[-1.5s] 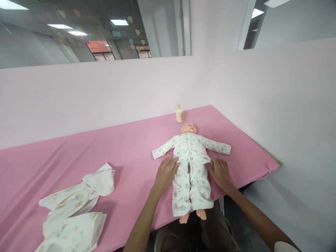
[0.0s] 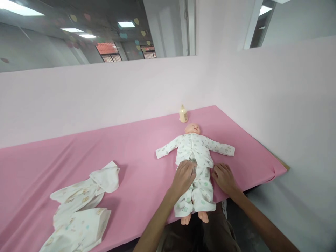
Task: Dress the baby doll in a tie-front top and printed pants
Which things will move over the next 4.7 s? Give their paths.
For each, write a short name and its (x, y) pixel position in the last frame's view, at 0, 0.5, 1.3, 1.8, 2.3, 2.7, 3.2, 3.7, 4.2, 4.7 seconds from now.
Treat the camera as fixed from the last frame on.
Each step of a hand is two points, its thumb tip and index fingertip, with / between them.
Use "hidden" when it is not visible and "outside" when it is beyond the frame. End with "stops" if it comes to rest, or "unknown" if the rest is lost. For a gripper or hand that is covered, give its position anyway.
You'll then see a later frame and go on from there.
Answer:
left hand: (192, 171)/(196, 171) (186, 162)/(188, 163) (188, 142)/(191, 142) (189, 141)/(189, 139) (190, 139)/(191, 136) (188, 137)/(191, 138) (186, 137)/(187, 141) (189, 141)/(189, 139) (188, 140)/(188, 143) (188, 148)/(191, 149)
right hand: (215, 170)/(215, 175) (199, 161)/(197, 166) (191, 135)/(194, 135) (196, 136)/(193, 136) (193, 135)/(196, 137) (195, 136)/(198, 137) (190, 140)/(192, 143) (193, 139)/(195, 140) (195, 138)/(198, 138) unknown

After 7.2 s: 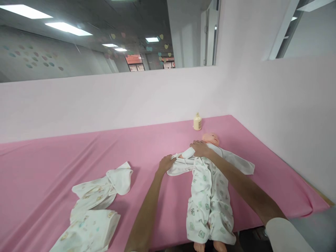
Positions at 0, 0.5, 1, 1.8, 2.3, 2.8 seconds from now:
green-patterned baby top: (228, 158) (229, 161) (233, 161) (232, 161) (233, 162) (239, 163)
left hand: (175, 159)/(173, 163) (175, 159)/(175, 163) (173, 159)/(172, 163) (169, 152)/(170, 153) (224, 153)/(224, 153) (219, 155)/(221, 151)
right hand: (196, 152)/(192, 148) (184, 161)/(180, 158) (189, 154)/(186, 151) (246, 156)/(244, 158) (249, 161)/(248, 163) (276, 157)/(273, 157)

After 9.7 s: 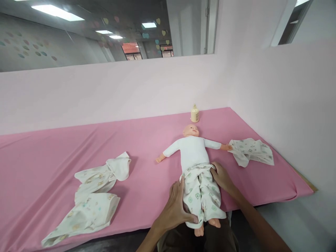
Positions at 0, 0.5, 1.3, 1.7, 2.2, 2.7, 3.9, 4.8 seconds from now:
green-patterned baby pants: (201, 190) (201, 196) (204, 204) (205, 222) (209, 230) (210, 227) (226, 152) (234, 140)
left hand: (198, 221)/(181, 174) (197, 215)/(183, 180) (200, 231)/(184, 195) (198, 230)/(195, 221) (200, 234)/(198, 229) outside/(185, 219) (219, 95)/(218, 92) (229, 171)/(223, 141)
right hand: (211, 167)/(210, 169) (216, 194)/(211, 182) (217, 230)/(214, 192) (216, 228)/(217, 220) (220, 232)/(217, 216) (243, 236)/(225, 201) (241, 102)/(247, 121) (251, 86)/(262, 78)

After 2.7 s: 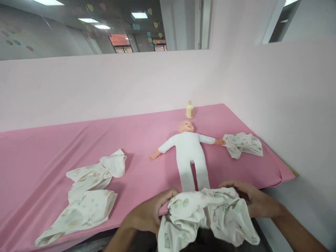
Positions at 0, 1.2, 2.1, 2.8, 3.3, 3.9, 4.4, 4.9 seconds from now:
green-patterned baby pants: (206, 211) hidden hidden hidden (229, 132) stops
cream baby top with yellow prints: (97, 172) (97, 172) (97, 172) (97, 172) (97, 172) (97, 172) (98, 174) (114, 167)
left hand: (175, 241)/(182, 207) (212, 88)/(212, 86) (222, 160)/(217, 134) (216, 155)/(214, 155) (176, 152)/(179, 152) (139, 175)/(140, 172) (93, 175)/(79, 178) unknown
right hand: (235, 217)/(219, 189) (232, 95)/(238, 112) (241, 80)/(251, 73) (215, 182)/(206, 147) (223, 126)/(219, 128) (240, 131)/(241, 133) (232, 145)/(232, 143) (212, 139)/(212, 136)

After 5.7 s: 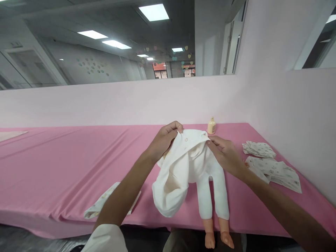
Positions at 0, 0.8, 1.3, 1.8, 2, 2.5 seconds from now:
baby doll: (211, 170) (211, 170) (211, 170) (211, 170) (211, 170) (208, 163)
cream baby top with yellow prints: (181, 165) (215, 170) (175, 215) (165, 162) stops
left hand: (179, 135)/(180, 133) (169, 172)/(172, 163) unknown
right hand: (208, 140)/(204, 143) (233, 148)/(228, 152) (240, 181)/(251, 187) (193, 136)/(194, 137) (195, 140)/(194, 138) (222, 158)/(222, 161)

